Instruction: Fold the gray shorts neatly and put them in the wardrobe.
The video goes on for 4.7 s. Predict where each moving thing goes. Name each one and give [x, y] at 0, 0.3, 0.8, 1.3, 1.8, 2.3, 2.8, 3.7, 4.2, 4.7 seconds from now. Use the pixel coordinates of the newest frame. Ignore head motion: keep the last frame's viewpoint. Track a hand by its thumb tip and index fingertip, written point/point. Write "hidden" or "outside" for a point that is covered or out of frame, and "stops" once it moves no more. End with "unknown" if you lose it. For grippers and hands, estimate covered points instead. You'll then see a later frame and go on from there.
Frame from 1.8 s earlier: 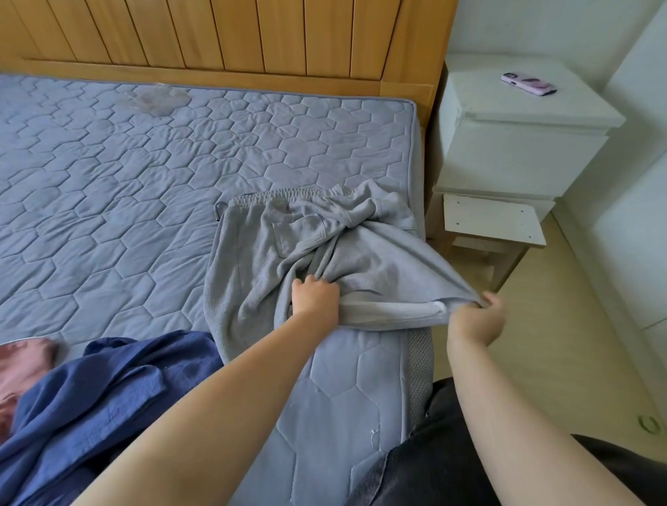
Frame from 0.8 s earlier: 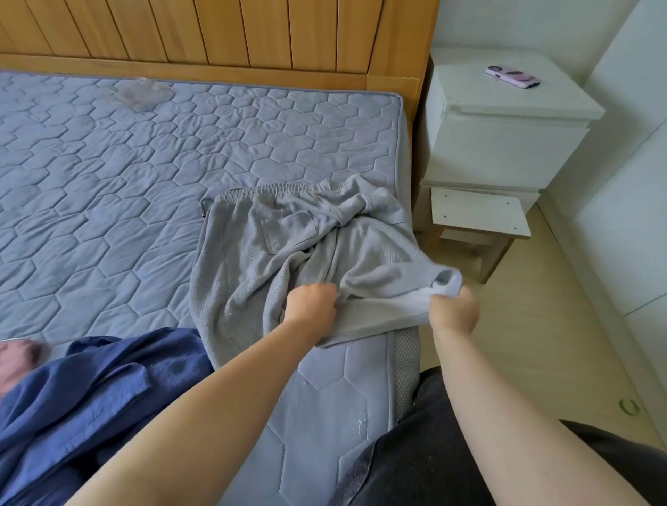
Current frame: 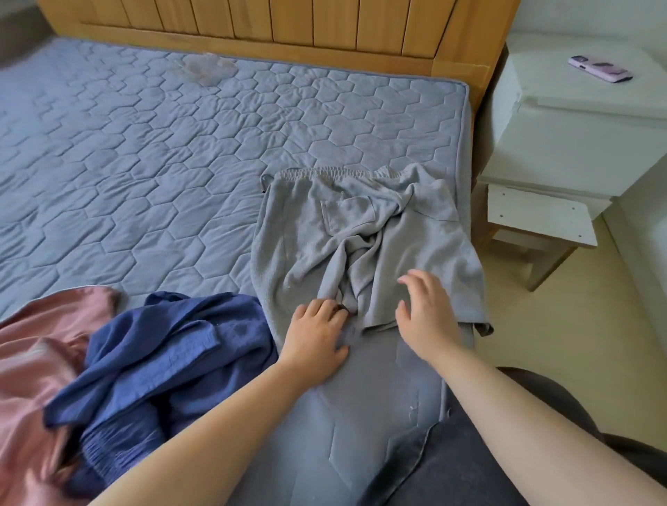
gray shorts: [363, 250] [359, 247] [359, 248] [358, 248] [348, 259] [348, 262] [340, 274] [346, 230] [346, 233] [377, 223]
left hand: [345, 348]/[340, 328] [259, 320]/[275, 317] [268, 318]/[263, 314] [265, 313]/[269, 308] [234, 340]/[235, 337] [307, 296]/[312, 281] [358, 231]/[345, 210] [368, 217]/[353, 197] [438, 237]/[430, 229] [469, 239]/[469, 243]
right hand: [402, 303]/[401, 281] [354, 315]/[365, 312] [355, 303]/[354, 291] [359, 283]/[362, 288] [363, 319]/[373, 338] [363, 316]/[371, 296] [393, 244]/[400, 225] [424, 199]/[406, 206] [412, 183]/[387, 173] [453, 163]/[435, 161]

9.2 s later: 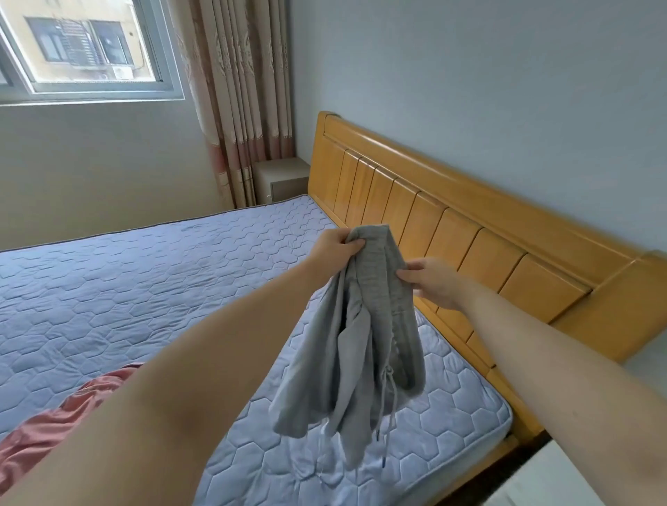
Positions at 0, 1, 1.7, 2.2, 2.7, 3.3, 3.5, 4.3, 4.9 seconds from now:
gray shorts: [356, 339] [401, 365] [406, 368] [392, 387] [383, 394] [287, 404] [308, 388] [349, 396] [344, 407]
left hand: [360, 242]/[367, 242] [324, 244]/[347, 250] [291, 275]/[302, 277] [297, 292]/[316, 299] [306, 343]/[321, 341] [227, 281]/[231, 284] [262, 281]/[265, 284] [330, 418]/[325, 401] [298, 392]/[303, 385]
right hand: [393, 271]/[384, 272] [524, 292]/[505, 298] [529, 289]/[535, 293] [531, 318]/[530, 326] [487, 338]/[473, 323] [363, 354]/[361, 352] [371, 353]/[368, 352] [396, 405]/[394, 395] [382, 356]/[381, 350]

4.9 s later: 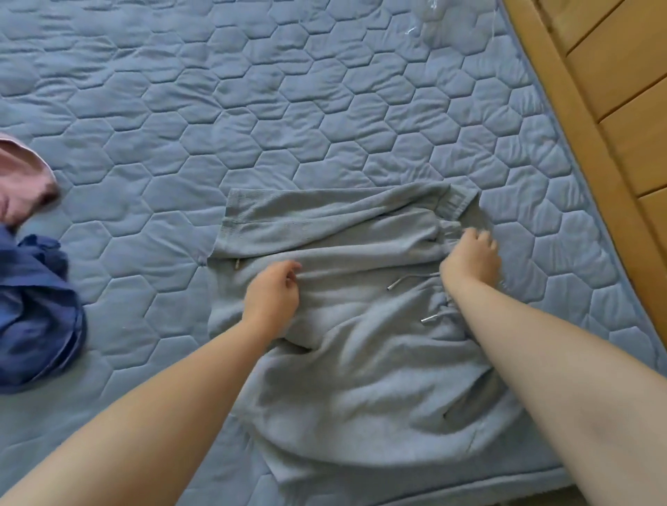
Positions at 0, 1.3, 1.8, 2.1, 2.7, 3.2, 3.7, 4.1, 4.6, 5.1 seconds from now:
gray shorts: [363, 323] [356, 290] [361, 292] [368, 291] [357, 293] [366, 298] [363, 298] [387, 307] [383, 302] [367, 317]
left hand: [282, 276]/[296, 263] [260, 172]/[268, 125] [375, 229]/[378, 201] [378, 225]/[379, 197] [383, 318]/[388, 282] [457, 427]/[452, 376] [437, 469]/[452, 456] [402, 438]/[404, 435] [268, 365]/[265, 371] [305, 435]/[309, 410]
right hand: [467, 250]/[469, 237] [422, 132]/[427, 117] [434, 198]/[438, 196] [497, 162]/[494, 166] [482, 277]/[478, 275] [507, 314]/[513, 326] [531, 350]/[530, 353] [473, 392]/[468, 354] [326, 474]/[315, 461] [365, 477]/[364, 444]

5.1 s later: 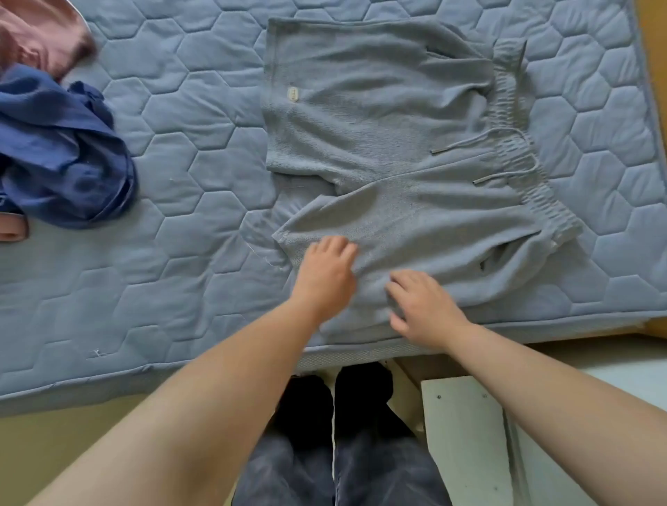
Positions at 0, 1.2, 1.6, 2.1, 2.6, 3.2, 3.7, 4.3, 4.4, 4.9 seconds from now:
gray shorts: [409, 175] [409, 80] [404, 77] [402, 86] [412, 178] [408, 177] [404, 180] [399, 178] [400, 177] [390, 175]
left hand: [345, 273]/[347, 260] [274, 4]/outside [308, 130]/[280, 172] [299, 132]/[292, 142] [305, 251]/[300, 255] [276, 257]/[273, 262] [289, 228]/[280, 237] [299, 264]/[298, 264] [303, 281]/[310, 270] [266, 267]/[274, 264]
right hand: [394, 315]/[393, 294] [528, 7]/outside [459, 119]/[482, 155] [426, 138]/[432, 143] [461, 237]/[461, 244] [335, 262]/[328, 259] [320, 160]/[324, 174] [335, 170]/[329, 164] [349, 173]/[344, 166] [271, 120]/[269, 127]

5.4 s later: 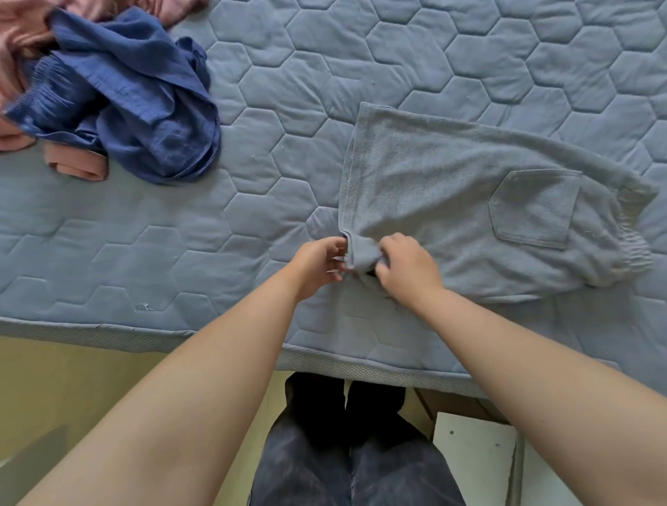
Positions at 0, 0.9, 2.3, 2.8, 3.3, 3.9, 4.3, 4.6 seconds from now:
gray shorts: [482, 209] [480, 212] [476, 221] [461, 238] [453, 239] [490, 235] [446, 237] [427, 239]
left hand: [335, 257]/[355, 245] [337, 304]/[333, 315] [341, 269]/[336, 287] [331, 310]/[327, 302] [474, 276]/[490, 227] [538, 231]/[532, 216] [488, 243]/[480, 242] [450, 271]/[453, 270]
right hand: [378, 259]/[383, 250] [416, 252]/[410, 269] [419, 294]/[424, 315] [434, 303]/[437, 305] [599, 241]/[566, 252] [615, 238]/[627, 233] [540, 250]/[541, 248] [513, 243]/[508, 249]

